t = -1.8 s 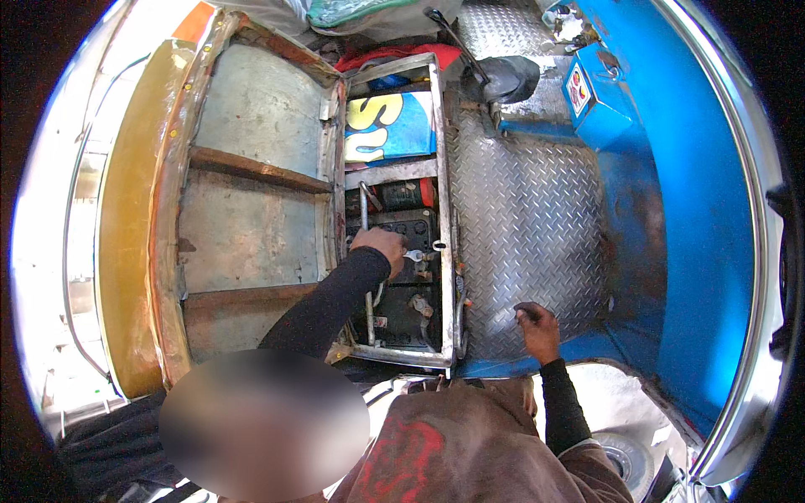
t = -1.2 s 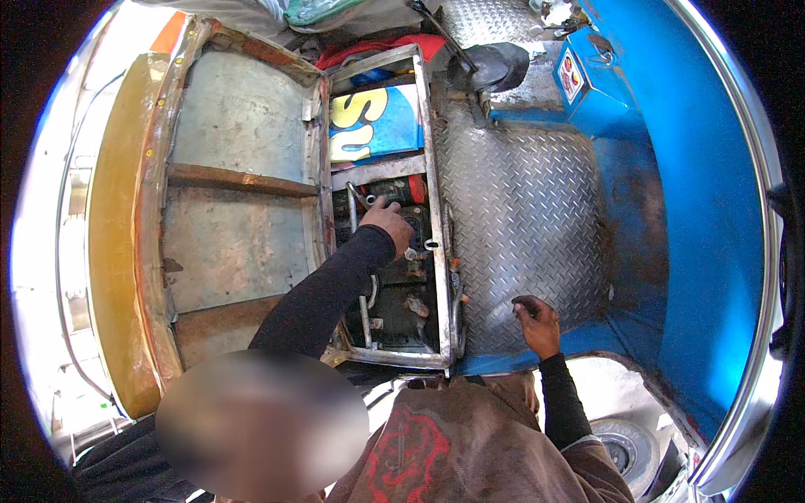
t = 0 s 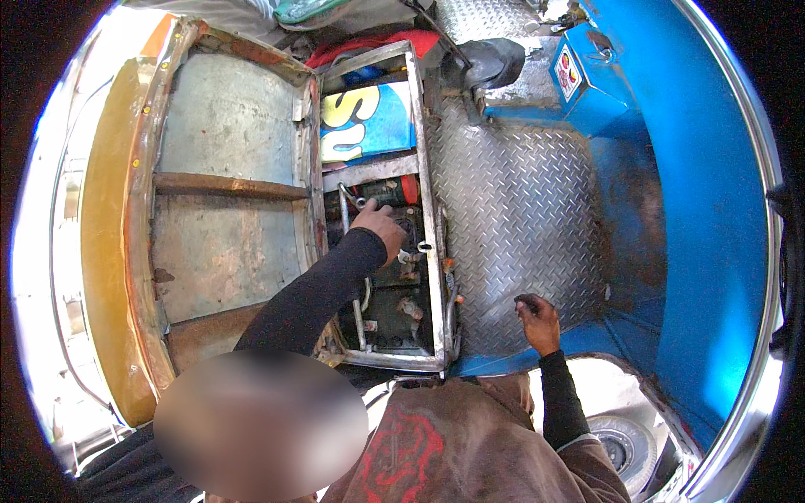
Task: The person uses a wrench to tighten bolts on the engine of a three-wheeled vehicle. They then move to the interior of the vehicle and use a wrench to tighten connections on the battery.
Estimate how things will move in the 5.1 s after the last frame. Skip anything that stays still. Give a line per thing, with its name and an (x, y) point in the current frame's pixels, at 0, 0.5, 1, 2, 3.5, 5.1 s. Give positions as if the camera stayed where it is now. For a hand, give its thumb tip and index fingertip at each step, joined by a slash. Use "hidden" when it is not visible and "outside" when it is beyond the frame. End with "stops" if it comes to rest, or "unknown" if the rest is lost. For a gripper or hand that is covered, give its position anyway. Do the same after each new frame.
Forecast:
silver combination wrench: (381, 230) (379, 242) (364, 257) (374, 239) (380, 267) (373, 285)
small dark metal tool: (523, 306) (521, 304) (476, 263) hidden hidden hidden
left hand: (386, 246)/(387, 246) (387, 252)/(382, 249) (379, 267)/(377, 263) (385, 255)/(380, 251) (394, 261)/(373, 260) (392, 278)/(386, 275)
right hand: (520, 304)/(520, 301) (516, 304)/(519, 300) (471, 266)/(469, 257) (441, 262)/(433, 246) (425, 264)/(429, 254) (442, 272)/(436, 259)

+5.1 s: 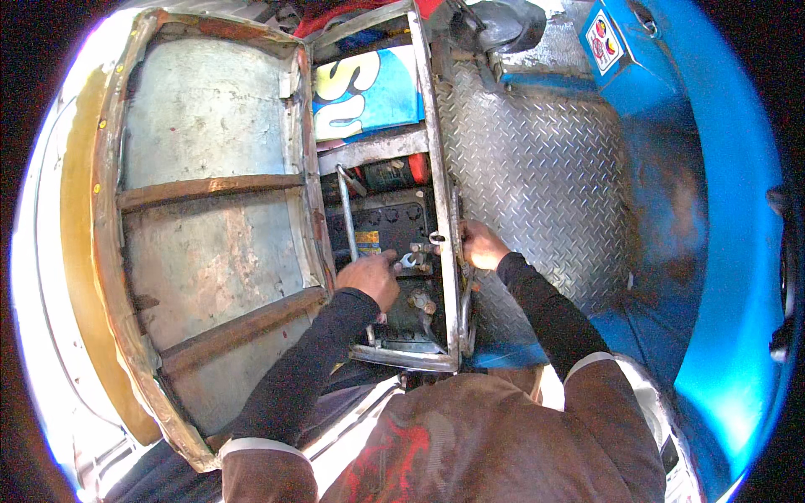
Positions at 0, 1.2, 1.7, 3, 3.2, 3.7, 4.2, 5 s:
silver combination wrench: (381, 273) (392, 269) (379, 218) (376, 236) (397, 273) (374, 230) (388, 285) (403, 248)
left hand: (401, 266)/(395, 260) (395, 265)/(390, 256) (394, 241)/(392, 235) (395, 254)/(387, 250) (401, 276)/(390, 268) (388, 248)/(388, 240) (385, 281)/(381, 277) (418, 246)/(399, 241)

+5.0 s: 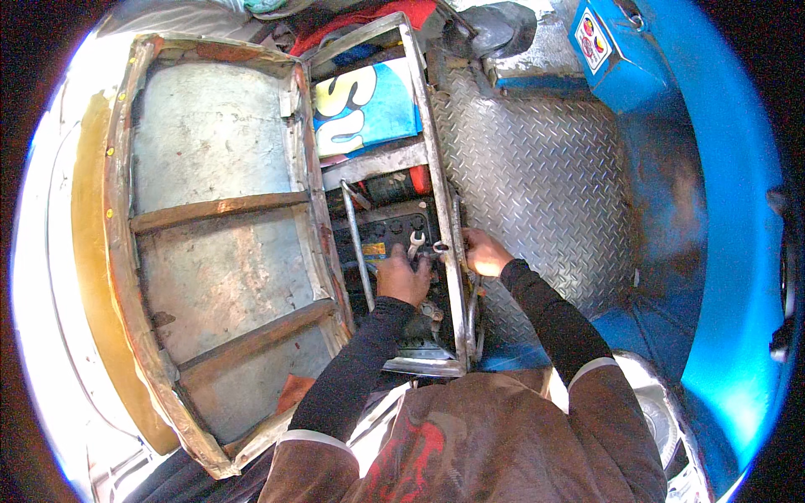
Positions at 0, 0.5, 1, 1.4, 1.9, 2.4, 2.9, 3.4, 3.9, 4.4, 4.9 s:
silver combination wrench: (409, 260) (407, 258) (383, 265) (382, 281) (376, 288) (376, 293) (381, 288) (376, 290) (384, 271) (397, 271) (401, 268)
left hand: (423, 257)/(405, 253) (420, 251)/(408, 254) (398, 251)/(388, 260) (394, 271)/(389, 279) (390, 279)/(389, 284) (390, 285)/(390, 288) (395, 281)/(395, 286) (393, 283)/(392, 286) (402, 266)/(398, 270) (416, 267)/(406, 268) (421, 267)/(414, 267)
right hand: (449, 258)/(444, 244) (460, 258)/(451, 242) (444, 268)/(442, 251) (440, 267)/(441, 249) (438, 264)/(441, 250) (448, 269)/(446, 244) (443, 265)/(443, 250) (453, 267)/(449, 256) (443, 268)/(447, 256) (446, 271)/(446, 254) (452, 275)/(446, 251)

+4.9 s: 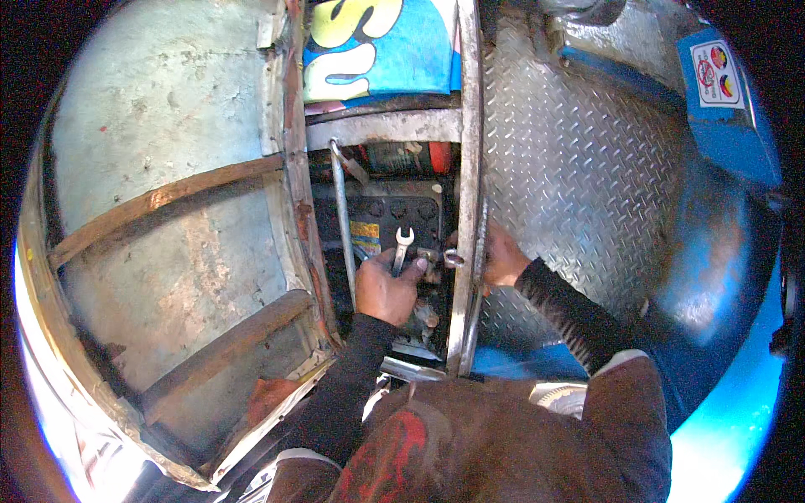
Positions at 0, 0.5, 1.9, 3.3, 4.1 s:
silver combination wrench: (398, 260) (387, 274) (377, 257) (408, 246) (413, 241)
left hand: (422, 265)/(413, 260) (402, 265)/(393, 255) (403, 263)/(406, 249) (431, 250)/(413, 235) (430, 249)/(408, 244)
right hand: (457, 277)/(454, 244) (448, 266)/(456, 248) (452, 253)/(461, 231) stops

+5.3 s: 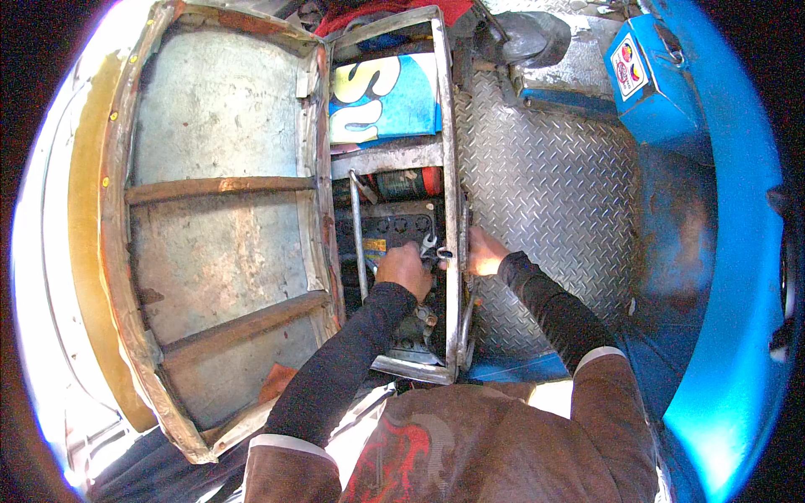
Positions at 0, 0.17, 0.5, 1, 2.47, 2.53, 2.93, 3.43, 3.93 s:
silver combination wrench: (416, 259) (411, 259) (407, 257) (387, 274) (396, 241) (394, 242) (400, 266) (398, 268) (394, 238)
left hand: (425, 264)/(409, 261) (425, 262)/(407, 262) (427, 258)/(404, 260) (409, 259)/(393, 251) (415, 269)/(410, 266) (411, 273)/(406, 267) (420, 256)/(408, 266) (417, 261)/(405, 261) (407, 269)/(405, 265)

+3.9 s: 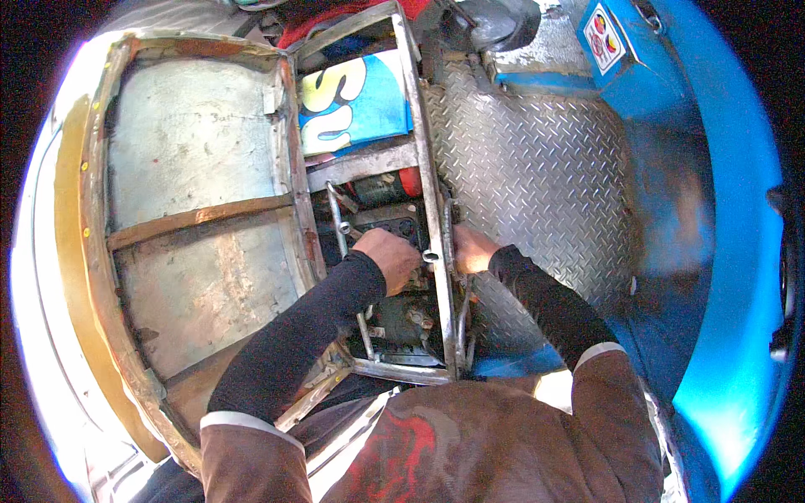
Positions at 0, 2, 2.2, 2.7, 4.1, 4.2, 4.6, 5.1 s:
silver combination wrench: (379, 245) (365, 239) (375, 262) (386, 278) (388, 273) (387, 274) (370, 273) (363, 250)
left hand: (395, 276)/(392, 271) (391, 274)/(387, 262) (400, 266)/(384, 262) (400, 268)/(388, 263) (403, 261)/(384, 266) (404, 263)/(384, 270) (403, 267)/(395, 263) (392, 267)/(388, 262)

